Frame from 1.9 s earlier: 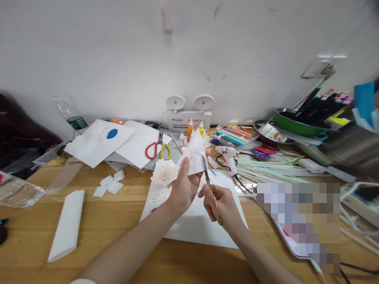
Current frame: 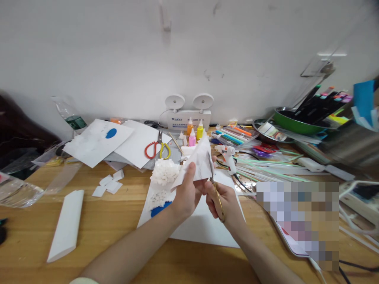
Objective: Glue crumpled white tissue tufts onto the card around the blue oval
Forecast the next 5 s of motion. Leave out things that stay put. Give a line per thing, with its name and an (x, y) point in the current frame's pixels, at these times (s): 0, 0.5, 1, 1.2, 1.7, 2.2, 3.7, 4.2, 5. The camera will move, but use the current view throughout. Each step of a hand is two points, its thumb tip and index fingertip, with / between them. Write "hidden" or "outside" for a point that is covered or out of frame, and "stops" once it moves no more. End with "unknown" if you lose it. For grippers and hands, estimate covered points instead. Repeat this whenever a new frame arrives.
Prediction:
white tissue sheet: (198, 160) (200, 161) (205, 168) (205, 168) (205, 168) (205, 167) (196, 150) (191, 157) (196, 163)
gold-handled scissors: (215, 188) (217, 189) (223, 187) (222, 186) (222, 185) (222, 185) (225, 181) (221, 186) (226, 186)
left hand: (195, 162)/(211, 156) (197, 161)/(214, 160) (202, 168)/(214, 169) (202, 169)/(214, 168) (204, 170)/(215, 170) (202, 170)/(213, 171) (170, 143)/(183, 137) (185, 148)/(185, 144) (193, 154)/(193, 150)
right hand: (205, 181)/(206, 197) (207, 181)/(205, 196) (213, 179)/(211, 196) (213, 179)/(211, 196) (212, 178)/(216, 199) (212, 178)/(211, 196) (217, 179)/(216, 196) (214, 181)/(214, 199) (217, 177)/(218, 196)

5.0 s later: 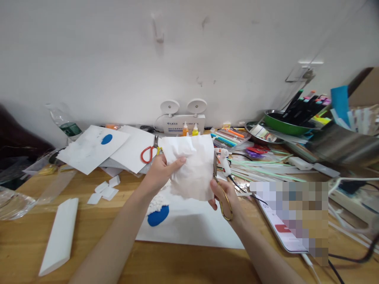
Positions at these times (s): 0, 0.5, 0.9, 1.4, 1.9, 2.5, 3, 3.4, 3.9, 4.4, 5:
white tissue sheet: (190, 166) (191, 166) (190, 166) (189, 165) (189, 165) (194, 169) (194, 172) (194, 172) (193, 173) (193, 174) (196, 179)
gold-handled scissors: (219, 188) (219, 186) (218, 183) (216, 182) (216, 182) (222, 187) (222, 185) (221, 183) (220, 182) (219, 179) (223, 181)
left hand: (187, 158)/(187, 154) (188, 159)/(188, 153) (187, 157)/(187, 153) (184, 155)/(187, 152) (184, 155)/(187, 154) (188, 159)/(191, 159) (192, 164)/(193, 167) (191, 164)/(194, 165) (192, 164)/(194, 164) (191, 165)/(194, 164) (196, 170)/(196, 171)
right hand: (210, 179)/(213, 198) (210, 177)/(215, 197) (208, 176)/(215, 194) (206, 176)/(215, 193) (207, 176)/(214, 197) (212, 176)/(209, 196) (213, 176)/(213, 195) (212, 175)/(214, 196) (211, 175)/(215, 196) (211, 175)/(214, 197) (216, 173)/(216, 194)

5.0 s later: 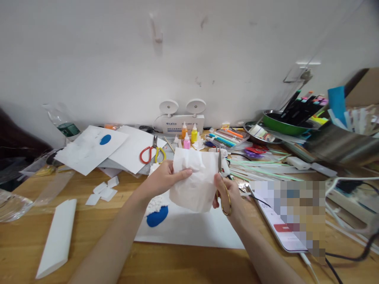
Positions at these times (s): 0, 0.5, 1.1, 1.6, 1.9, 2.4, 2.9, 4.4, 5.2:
white tissue sheet: (194, 179) (194, 179) (191, 175) (169, 149) (168, 148) (171, 150) (170, 150) (175, 152) (179, 157)
gold-handled scissors: (222, 181) (222, 179) (221, 177) (210, 190) (208, 193) (208, 193) (207, 194) (210, 192) (211, 191)
left hand: (195, 171)/(195, 172) (194, 171)/(194, 172) (190, 166)/(190, 165) (158, 142)/(159, 140) (158, 141)/(159, 140) (164, 145)/(164, 142) (163, 144)/(162, 141) (166, 147)/(167, 143) (173, 151)/(173, 153)
right hand: (214, 173)/(214, 195) (213, 173)/(213, 192) (214, 171)/(213, 190) (202, 184)/(195, 189) (198, 188)/(193, 193) (197, 189)/(194, 194) (197, 187)/(195, 197) (199, 186)/(197, 198) (202, 186)/(197, 197)

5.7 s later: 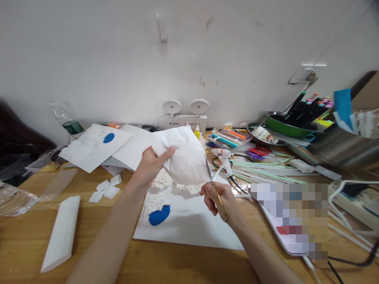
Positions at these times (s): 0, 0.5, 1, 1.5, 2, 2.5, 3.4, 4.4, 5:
white tissue sheet: (184, 155) (182, 154) (182, 153) (187, 159) (189, 161) (187, 160) (189, 163) (191, 167) (191, 166)
left hand: (176, 148)/(176, 151) (176, 147)/(176, 148) (175, 147)/(176, 147) (182, 151)/(183, 154) (184, 153)/(186, 150) (183, 152)/(185, 150) (186, 154)/(187, 150) (190, 158)/(191, 154) (189, 157)/(190, 154)
right hand: (205, 183)/(201, 196) (202, 183)/(202, 196) (201, 184)/(205, 198) (207, 183)/(203, 196) (207, 181)/(206, 196) (206, 181)/(207, 198) (207, 182)/(211, 199) (207, 181)/(214, 201) (206, 179)/(213, 197)

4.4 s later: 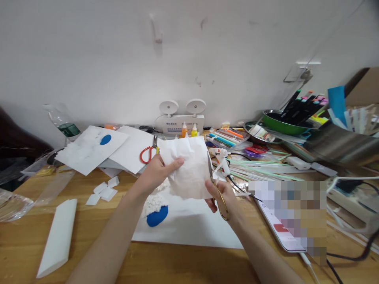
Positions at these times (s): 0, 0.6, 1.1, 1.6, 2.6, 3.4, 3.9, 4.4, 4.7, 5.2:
white tissue sheet: (187, 167) (186, 166) (186, 165) (189, 173) (191, 174) (192, 176) (192, 175) (190, 176) (190, 176) (191, 180)
left hand: (185, 158)/(187, 154) (184, 157)/(186, 154) (184, 157)/(186, 155) (188, 166)/(189, 162) (190, 167)/(191, 158) (189, 164)/(190, 159) (189, 163)/(190, 158) (186, 159)/(188, 158) (185, 159)/(188, 158) (188, 162)/(189, 162)

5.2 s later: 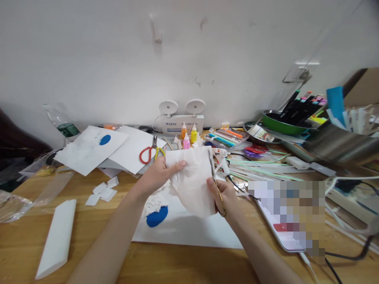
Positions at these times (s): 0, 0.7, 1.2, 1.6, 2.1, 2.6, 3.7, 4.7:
white tissue sheet: (191, 180) (192, 182) (192, 180) (188, 177) (173, 163) (163, 152) (162, 148) (161, 148)
gold-handled scissors: (216, 183) (216, 183) (216, 182) (215, 181) (213, 182) (207, 193) stops
left hand: (188, 162)/(189, 163) (189, 165)/(190, 167) (189, 165)/(191, 164) (184, 162)/(187, 158) (167, 149)/(166, 151) (151, 140)/(155, 140) (147, 139)/(149, 136) (147, 137)/(147, 132)
right hand: (205, 178)/(211, 198) (206, 177)/(212, 196) (205, 179)/(212, 197) (208, 174)/(211, 195) (203, 178)/(200, 182) (199, 194)/(192, 196) (203, 200)/(193, 203) (202, 193)/(194, 201)

